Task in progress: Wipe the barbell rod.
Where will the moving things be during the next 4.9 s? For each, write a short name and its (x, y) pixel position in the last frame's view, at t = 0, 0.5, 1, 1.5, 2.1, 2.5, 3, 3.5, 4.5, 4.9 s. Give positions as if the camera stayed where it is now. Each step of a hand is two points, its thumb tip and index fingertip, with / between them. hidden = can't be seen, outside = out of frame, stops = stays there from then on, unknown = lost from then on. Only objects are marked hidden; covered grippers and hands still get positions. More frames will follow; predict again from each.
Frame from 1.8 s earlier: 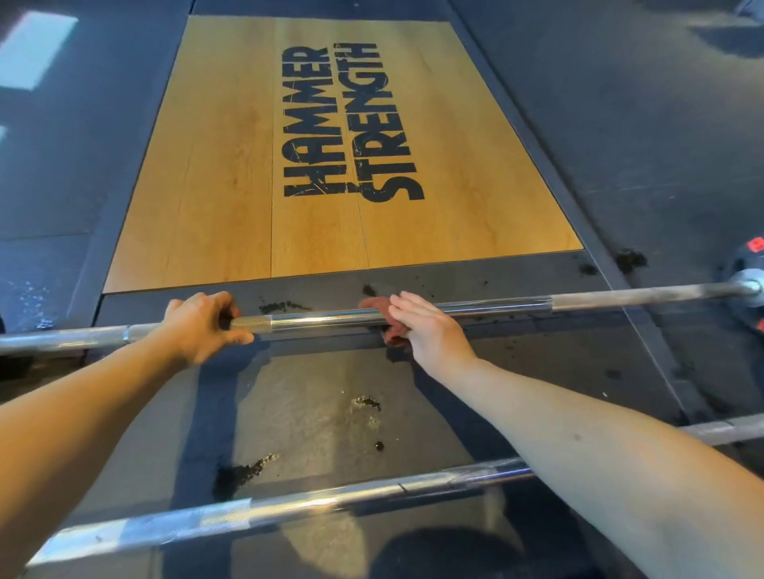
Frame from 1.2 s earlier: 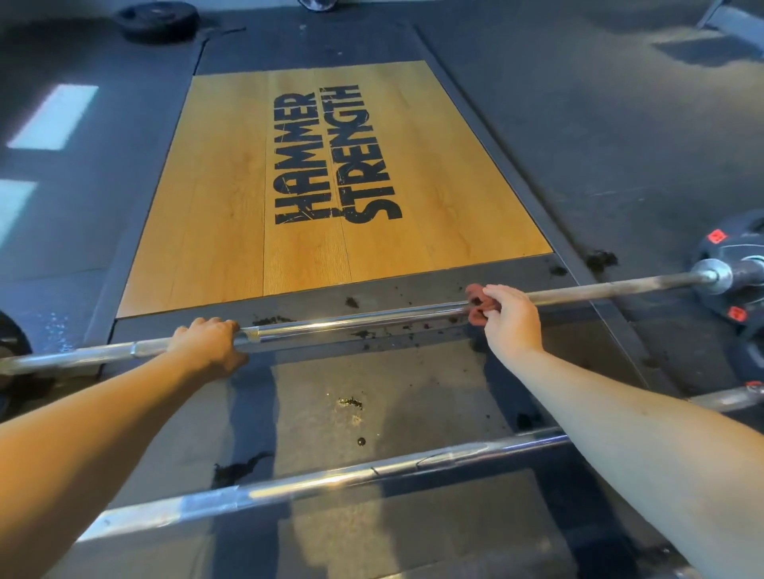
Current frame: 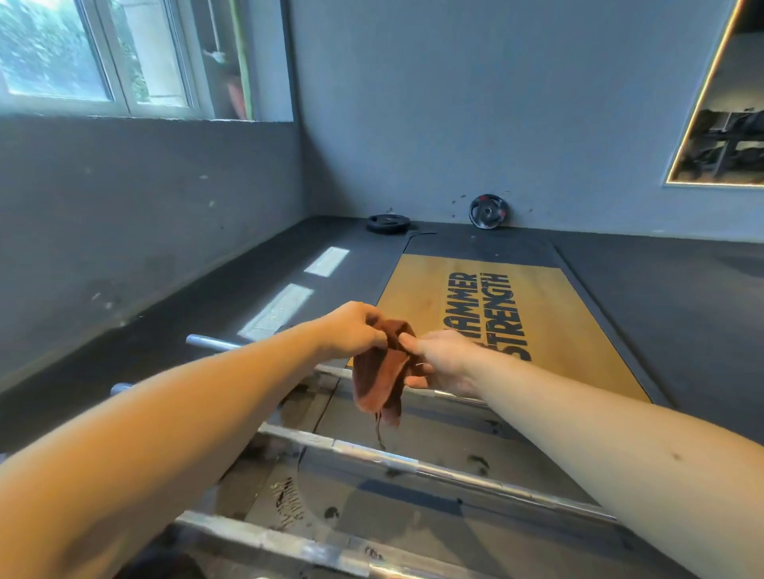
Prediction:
reddish-brown cloth: (382, 370) (331, 382) (315, 413) (329, 418) (334, 421) (341, 414) (321, 403) (324, 400) (376, 398) (407, 386)
left hand: (388, 343)/(388, 340) (334, 351)/(323, 360) (318, 383)/(310, 411) (301, 377)/(304, 391) (326, 396)/(318, 381) (325, 395)/(333, 380) (317, 381)/(310, 380) (320, 370)/(310, 370) (339, 371)/(338, 365) (338, 371)/(339, 368)
right hand: (398, 339)/(402, 351) (346, 362)/(354, 364) (339, 403)/(335, 388) (340, 402)/(334, 405) (357, 404)/(357, 400) (364, 380)/(363, 380) (340, 394)/(346, 392) (324, 394)/(328, 386) (390, 387)/(387, 381) (405, 385)/(414, 381)

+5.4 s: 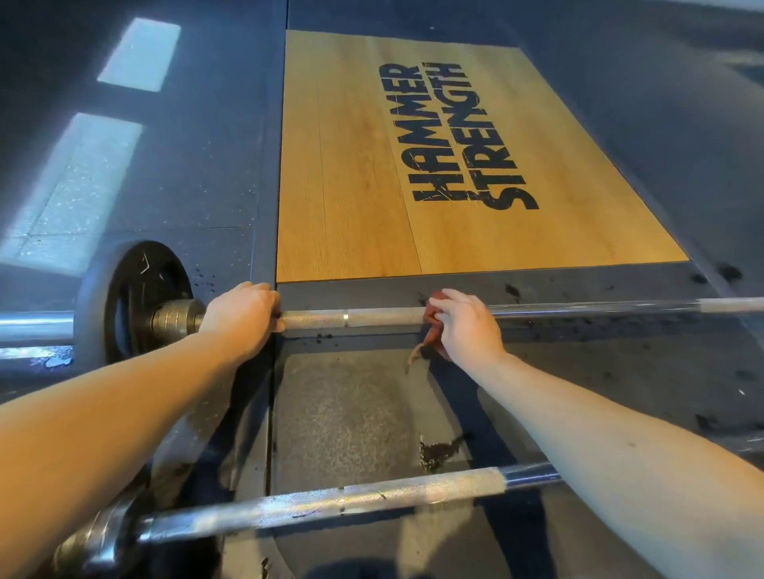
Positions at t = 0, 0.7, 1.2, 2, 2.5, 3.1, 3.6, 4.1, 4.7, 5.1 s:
reddish-brown cloth: (436, 321) (409, 311) (433, 312) (284, 323) (342, 320) (346, 322) (254, 325) (212, 332) (236, 340) (248, 326)
left hand: (281, 318)/(281, 307) (283, 316)/(279, 311) (287, 315)/(281, 311) (216, 322)/(215, 310) (225, 320)/(225, 310) (222, 322)/(221, 310) (186, 310)/(197, 290) (178, 301)/(182, 296) (171, 304)/(175, 298) (173, 309)/(176, 298)
right hand: (447, 315)/(436, 302) (399, 318)/(388, 308) (446, 317)/(432, 309) (290, 310)/(279, 302) (337, 316)/(328, 313) (341, 316)/(337, 313) (257, 329)/(251, 325) (218, 317)/(215, 319) (228, 311)/(218, 319) (265, 312)/(253, 317)

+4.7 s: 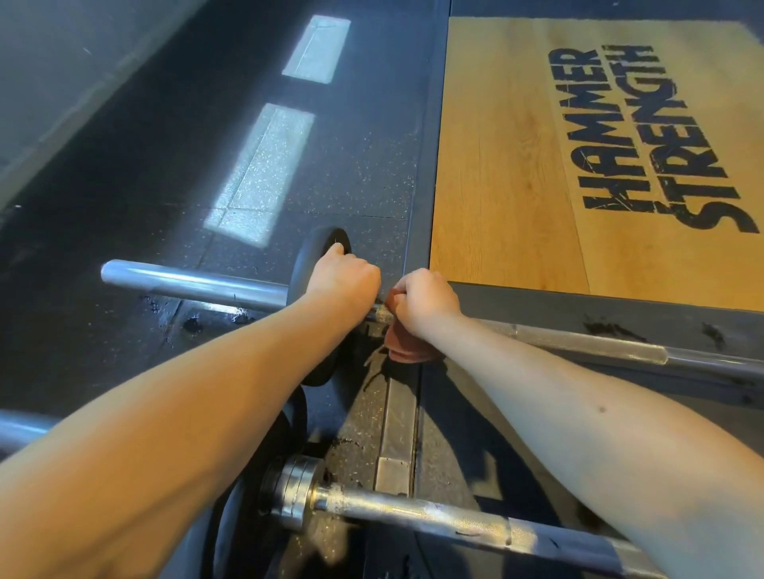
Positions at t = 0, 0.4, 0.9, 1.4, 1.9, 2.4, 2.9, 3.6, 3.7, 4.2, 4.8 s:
reddish-brown cloth: (403, 334) (417, 324) (483, 339) (561, 352) (605, 349) (575, 342) (632, 350) (517, 334) (471, 326) (499, 330) (417, 315)
left hand: (355, 290)/(357, 285) (356, 295)/(358, 284) (479, 320)/(463, 305) (557, 315)/(552, 324) (659, 354)/(618, 330) (590, 344)/(578, 329) (713, 351)/(689, 343) (533, 340)/(531, 319) (490, 336)/(489, 316) (534, 334)/(536, 317) (442, 332)/(452, 311)
right hand: (401, 305)/(390, 310) (436, 312)/(422, 315) (492, 320)/(481, 316) (625, 362)/(607, 323) (659, 366)/(662, 342) (694, 377)/(697, 348) (726, 377)/(725, 342) (621, 367)/(622, 331) (608, 368)/(610, 333) (608, 355)/(605, 334) (589, 355)/(582, 336)

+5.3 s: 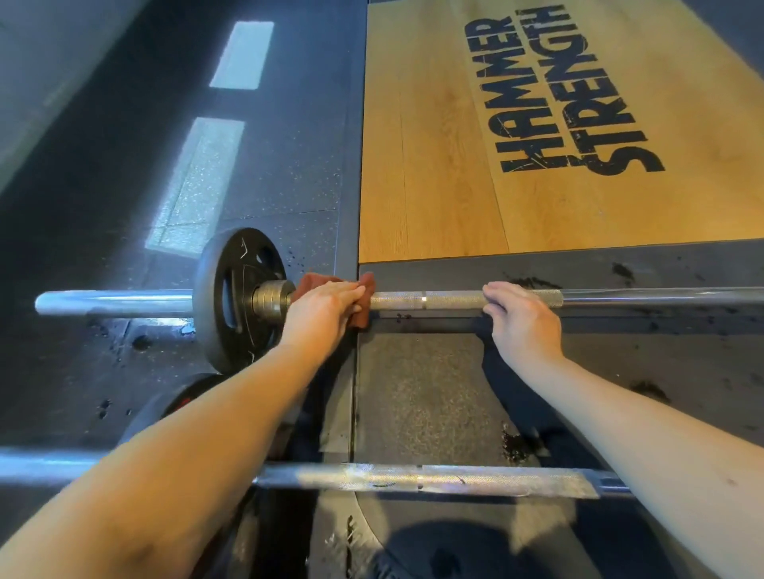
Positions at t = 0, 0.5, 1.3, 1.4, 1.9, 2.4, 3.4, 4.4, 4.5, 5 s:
reddish-brown cloth: (333, 296) (417, 293) (399, 293) (409, 297) (503, 300) (500, 301) (393, 297) (430, 298) (433, 297) (493, 304)
steel barbell with small black plates: (692, 296) (715, 297) (726, 297) (718, 298) (722, 297) (720, 297) (696, 297) (732, 295) (730, 296) (726, 296)
left hand: (350, 306)/(365, 294) (445, 293)/(452, 290) (432, 296)/(436, 290) (444, 295)/(448, 289) (532, 288)/(529, 284) (552, 281)/(547, 288) (417, 303)/(424, 290) (462, 283)/(464, 286) (467, 284)/(470, 288) (544, 288)/(544, 286)
right hand: (493, 305)/(486, 291) (491, 301)/(488, 283) (489, 313)/(494, 295) (496, 312)/(498, 278) (569, 314)/(577, 266) (571, 319)/(568, 277) (514, 325)/(506, 279) (533, 299)/(523, 293) (535, 307)/(527, 294) (561, 307)/(553, 285)

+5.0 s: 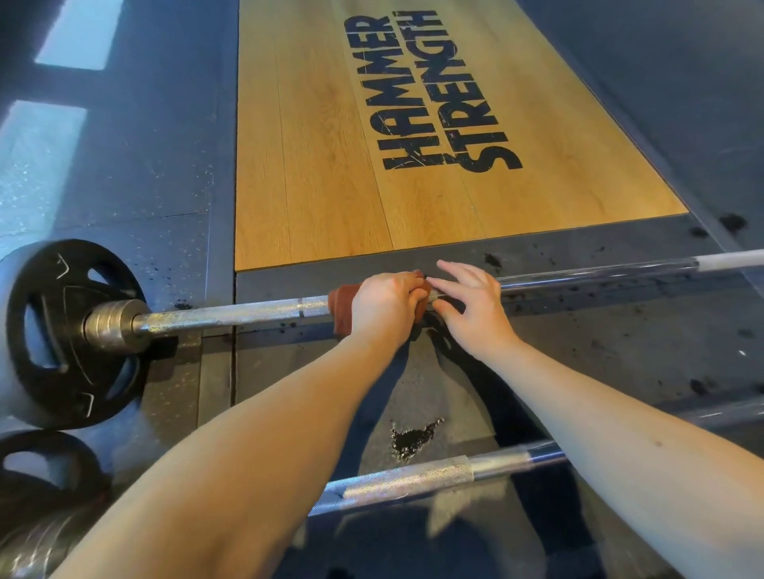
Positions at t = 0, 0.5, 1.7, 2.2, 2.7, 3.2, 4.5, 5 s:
reddish-brown cloth: (372, 304) (275, 310) (357, 310) (310, 306) (332, 306) (258, 311) (312, 309) (350, 305)
left hand: (417, 284)/(420, 282) (321, 293)/(324, 288) (405, 285)/(407, 285) (336, 296)/(347, 293) (371, 296)/(378, 289) (285, 307)/(296, 295) (353, 308)/(362, 302) (379, 290)/(385, 291)
right hand: (436, 300)/(427, 280) (449, 297)/(426, 285) (455, 291)/(429, 283) (408, 295)/(397, 278) (415, 313)/(404, 286) (416, 297)/(407, 288) (430, 310)/(412, 288) (448, 299)/(431, 270)

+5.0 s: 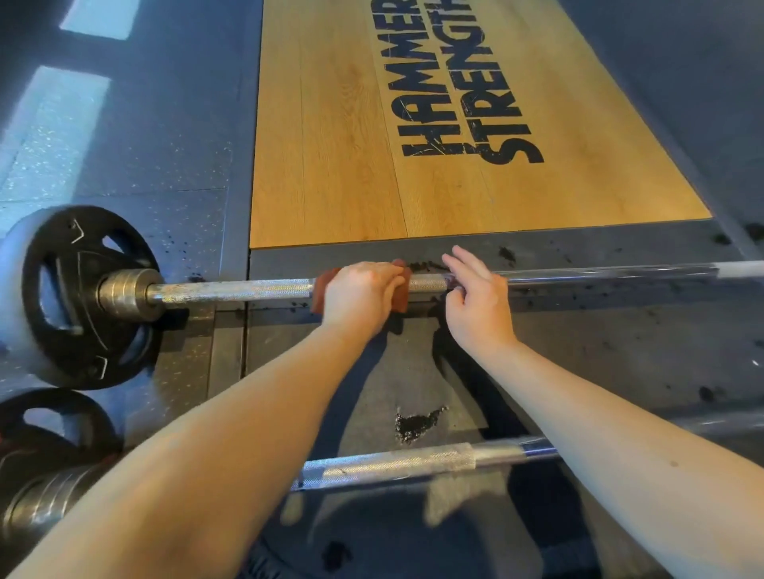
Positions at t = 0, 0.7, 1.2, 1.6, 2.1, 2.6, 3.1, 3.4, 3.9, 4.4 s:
reddish-brown cloth: (362, 288) (234, 288) (382, 290) (192, 290) (348, 293) (351, 290) (351, 290) (362, 291) (257, 290) (359, 292)
left hand: (392, 275)/(397, 276) (273, 286)/(287, 286) (410, 291)/(414, 284) (224, 293)/(234, 278) (393, 271)/(397, 275) (395, 273)/(398, 273) (394, 270)/(396, 272) (408, 283)/(413, 282) (277, 285)/(284, 274) (407, 273)/(411, 274)
right hand: (460, 288)/(445, 259) (424, 295)/(413, 268) (460, 296)/(451, 241) (434, 302)/(431, 253) (450, 285)/(440, 245) (450, 298)/(436, 273) (443, 289)/(429, 236) (446, 296)/(433, 245) (406, 293)/(396, 245) (433, 290)/(425, 239)

